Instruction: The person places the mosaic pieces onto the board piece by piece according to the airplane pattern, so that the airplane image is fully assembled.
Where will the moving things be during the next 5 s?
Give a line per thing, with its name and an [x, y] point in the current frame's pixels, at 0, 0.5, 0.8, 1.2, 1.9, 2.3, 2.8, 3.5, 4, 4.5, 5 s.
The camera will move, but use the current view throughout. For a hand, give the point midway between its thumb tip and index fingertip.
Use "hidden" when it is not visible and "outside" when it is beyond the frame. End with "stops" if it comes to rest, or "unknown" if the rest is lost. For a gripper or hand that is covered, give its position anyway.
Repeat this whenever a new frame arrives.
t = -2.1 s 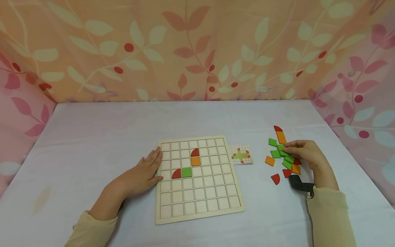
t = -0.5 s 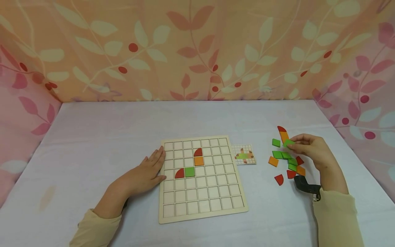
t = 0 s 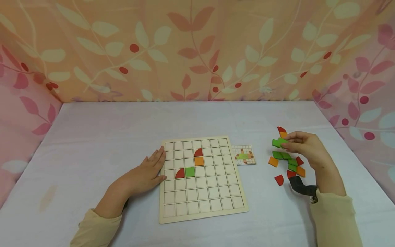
green square tile: [282, 142] [275, 143] [272, 144] [269, 146] [263, 148] [255, 150] [231, 155] [205, 164] [201, 167] [201, 170] [201, 171]
right hand: [284, 141] [278, 142] [275, 143] [271, 145] [264, 147] [255, 149] [232, 155] [206, 165] [201, 167] [201, 169] [200, 171]

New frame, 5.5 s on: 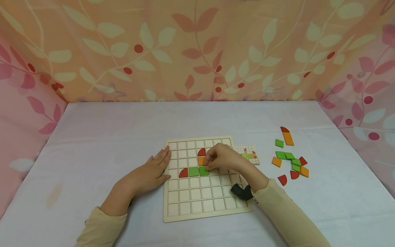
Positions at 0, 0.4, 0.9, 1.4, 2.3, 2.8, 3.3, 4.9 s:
right hand: [204, 170] [205, 169] [209, 167] [225, 162] [255, 154] [269, 151] [279, 150] [292, 151]

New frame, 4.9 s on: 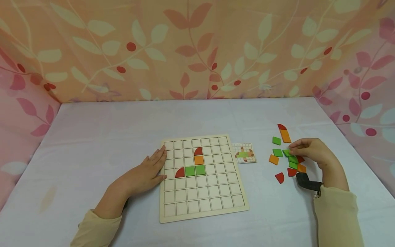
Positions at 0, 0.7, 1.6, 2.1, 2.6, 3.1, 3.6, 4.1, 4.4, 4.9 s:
green square tile: [287, 153] [287, 152] [284, 150] [277, 148] [271, 147] [263, 149] [258, 151] [250, 153] [237, 156] [223, 160]
right hand: [289, 149] [287, 151] [285, 146] [279, 144] [273, 145] [263, 148] [258, 150] [251, 151] [237, 156] [223, 160]

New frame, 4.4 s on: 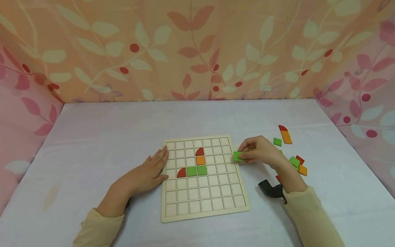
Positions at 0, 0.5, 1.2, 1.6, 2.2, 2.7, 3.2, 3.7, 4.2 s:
green square tile: [238, 156] [225, 160] [215, 165] [212, 169] stops
right hand: [238, 156] [225, 160] [215, 165] [212, 167] [213, 166] [216, 165] [240, 160] [262, 154] [282, 148]

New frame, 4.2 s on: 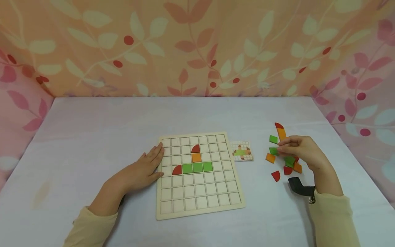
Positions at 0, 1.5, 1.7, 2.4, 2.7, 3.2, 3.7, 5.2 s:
orange square tile: [270, 158] [270, 158] [270, 158] [270, 158] [271, 160] [268, 160] [266, 161] [226, 161]
right hand: [278, 146] [277, 151] [277, 151] [274, 156] [271, 160] [268, 161] [268, 161] [226, 160]

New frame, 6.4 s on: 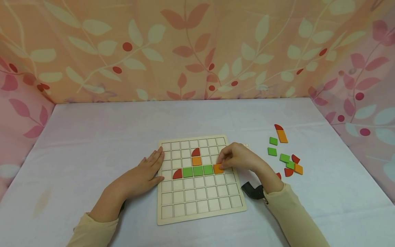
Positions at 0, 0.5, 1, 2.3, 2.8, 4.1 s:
right hand: [219, 168] [219, 167] [228, 161] [298, 162] [300, 168] [292, 166]

